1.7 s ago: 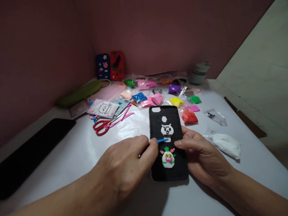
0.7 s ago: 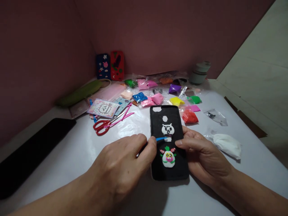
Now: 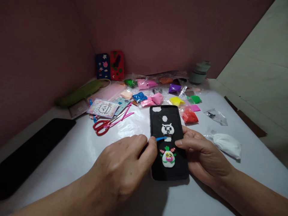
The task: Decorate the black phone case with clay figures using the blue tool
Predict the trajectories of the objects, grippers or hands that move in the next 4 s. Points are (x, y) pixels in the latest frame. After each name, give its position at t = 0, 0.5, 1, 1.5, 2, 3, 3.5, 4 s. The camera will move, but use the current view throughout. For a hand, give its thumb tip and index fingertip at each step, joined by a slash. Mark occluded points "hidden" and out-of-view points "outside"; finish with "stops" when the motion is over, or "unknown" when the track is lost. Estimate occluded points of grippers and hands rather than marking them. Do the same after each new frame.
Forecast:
blue sculpting tool: (160, 139) (159, 140) (161, 140) (162, 140) (162, 139) (148, 129) (154, 134) (138, 116)
left hand: (145, 153)/(158, 144) (149, 159)/(160, 145) (150, 160)/(160, 147) (154, 158)/(160, 144) (154, 160)/(160, 144) (138, 138)/(149, 126) (145, 136)/(152, 138) (140, 119)/(134, 131)
right hand: (175, 145)/(169, 129) (174, 146)/(169, 131) (173, 145)/(167, 129) (173, 145)/(168, 130) (173, 145)/(169, 130) (175, 144)/(164, 127) (175, 144)/(162, 126) (173, 143)/(161, 122)

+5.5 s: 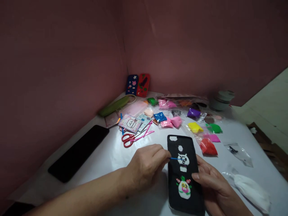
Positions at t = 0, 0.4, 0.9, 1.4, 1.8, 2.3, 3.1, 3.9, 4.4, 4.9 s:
blue sculpting tool: (174, 159) (175, 157) (176, 161) (181, 170) (183, 169) (190, 170) (173, 159) (172, 154) (184, 169) (185, 170)
black phone case with clay figures: (184, 172) (184, 172) (184, 170) (185, 167) stops
left hand: (168, 158)/(173, 162) (167, 159)/(173, 160) (167, 159)/(173, 162) (173, 175)/(178, 172) (175, 178)/(180, 172) (170, 169)/(188, 172) (178, 166)/(184, 175) (168, 157)/(170, 160) (170, 171)/(180, 168) (174, 177)/(183, 169)
right hand: (192, 173)/(180, 152) (191, 172)/(179, 151) (192, 174)/(181, 151) (191, 173)/(184, 153) (191, 171)/(185, 153) (192, 170)/(189, 155) (194, 172)/(185, 152) (195, 171)/(183, 152) (194, 172)/(187, 152) (194, 172)/(187, 153)

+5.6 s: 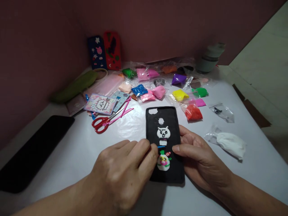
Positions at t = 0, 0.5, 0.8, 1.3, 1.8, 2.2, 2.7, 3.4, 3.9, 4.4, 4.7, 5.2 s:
blue sculpting tool: (161, 147) (161, 147) (160, 147) (160, 147) (161, 147) (160, 146) (159, 147) (159, 146) (159, 149) (156, 134) (132, 173) (140, 137)
black phone case with clay figures: (164, 144) (164, 144) (163, 144) (164, 144) (163, 144) (163, 144) (164, 144) (163, 144) (164, 144) (165, 143) (166, 143) (165, 151)
left hand: (153, 161)/(159, 151) (153, 162)/(159, 152) (153, 160)/(159, 152) (154, 162)/(159, 152) (155, 162)/(161, 152) (154, 164)/(160, 152) (150, 164)/(159, 152) (153, 163)/(158, 152) (151, 165)/(156, 152) (144, 151)/(164, 159) (140, 164)/(164, 142) (152, 148)/(161, 153)
right hand: (171, 150)/(161, 128) (170, 150)/(161, 128) (171, 151)/(164, 128) (170, 151)/(164, 128) (170, 151)/(163, 130) (170, 153)/(165, 131) (170, 150)/(161, 128) (171, 152)/(166, 133) (170, 150)/(161, 126) (173, 148)/(166, 128) (173, 147)/(165, 128) (172, 157)/(164, 134)

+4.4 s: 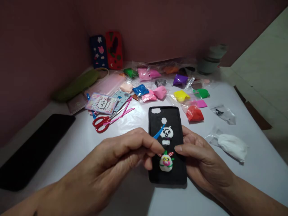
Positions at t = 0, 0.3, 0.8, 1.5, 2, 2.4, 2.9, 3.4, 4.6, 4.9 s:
blue sculpting tool: (158, 134) (135, 174) (141, 137) (148, 148) (150, 155) (149, 162) (149, 161) (150, 161) (148, 162) (147, 164)
black phone case with clay figures: (166, 144) (168, 144) (167, 152) stops
left hand: (146, 151)/(166, 160) (142, 165)/(168, 143) (153, 148)/(163, 154) (158, 158)/(167, 158) (157, 159)/(167, 159) (158, 164)/(168, 166) (157, 163)/(166, 164) (159, 163)/(167, 164) (157, 164)/(166, 164) (158, 166)/(168, 167)
right hand: (174, 149)/(168, 128) (174, 148)/(166, 128) (173, 158)/(166, 134) (173, 159)/(166, 137) (172, 159)/(166, 138) (172, 158)/(161, 133) (172, 159)/(162, 135) (173, 160)/(162, 134) (173, 159)/(167, 138) (173, 159)/(163, 134)

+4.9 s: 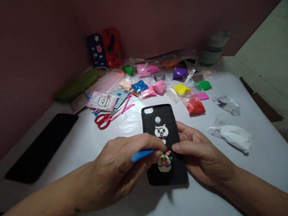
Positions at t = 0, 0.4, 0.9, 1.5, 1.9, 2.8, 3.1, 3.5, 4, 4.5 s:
blue sculpting tool: (144, 154) (142, 160) (125, 141) (136, 146) (135, 147) (135, 146) (136, 146) (135, 149) (135, 149) (137, 152)
left hand: (156, 156)/(165, 156) (157, 159)/(166, 161) (144, 142)/(148, 147) (150, 152)/(152, 153) (150, 152)/(152, 154) (148, 149)/(151, 152) (149, 149)/(152, 151) (149, 152)/(150, 154) (145, 151)/(149, 155) (145, 154)/(149, 158)

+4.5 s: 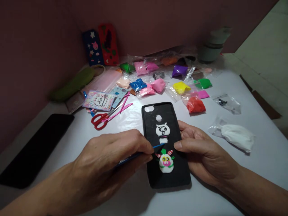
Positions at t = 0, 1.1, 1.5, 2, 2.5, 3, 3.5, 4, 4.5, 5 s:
blue sculpting tool: (135, 156) (135, 155) (134, 157) (135, 155) (126, 138) (132, 134) (133, 134) stops
left hand: (144, 158)/(148, 162) (144, 155)/(148, 159) (141, 157)/(147, 162) (145, 158)/(148, 161) (144, 141)/(145, 145) (149, 137)/(148, 141) (149, 136)/(147, 140) (148, 137)/(147, 140) (151, 137)/(147, 141) (149, 135)/(146, 139)

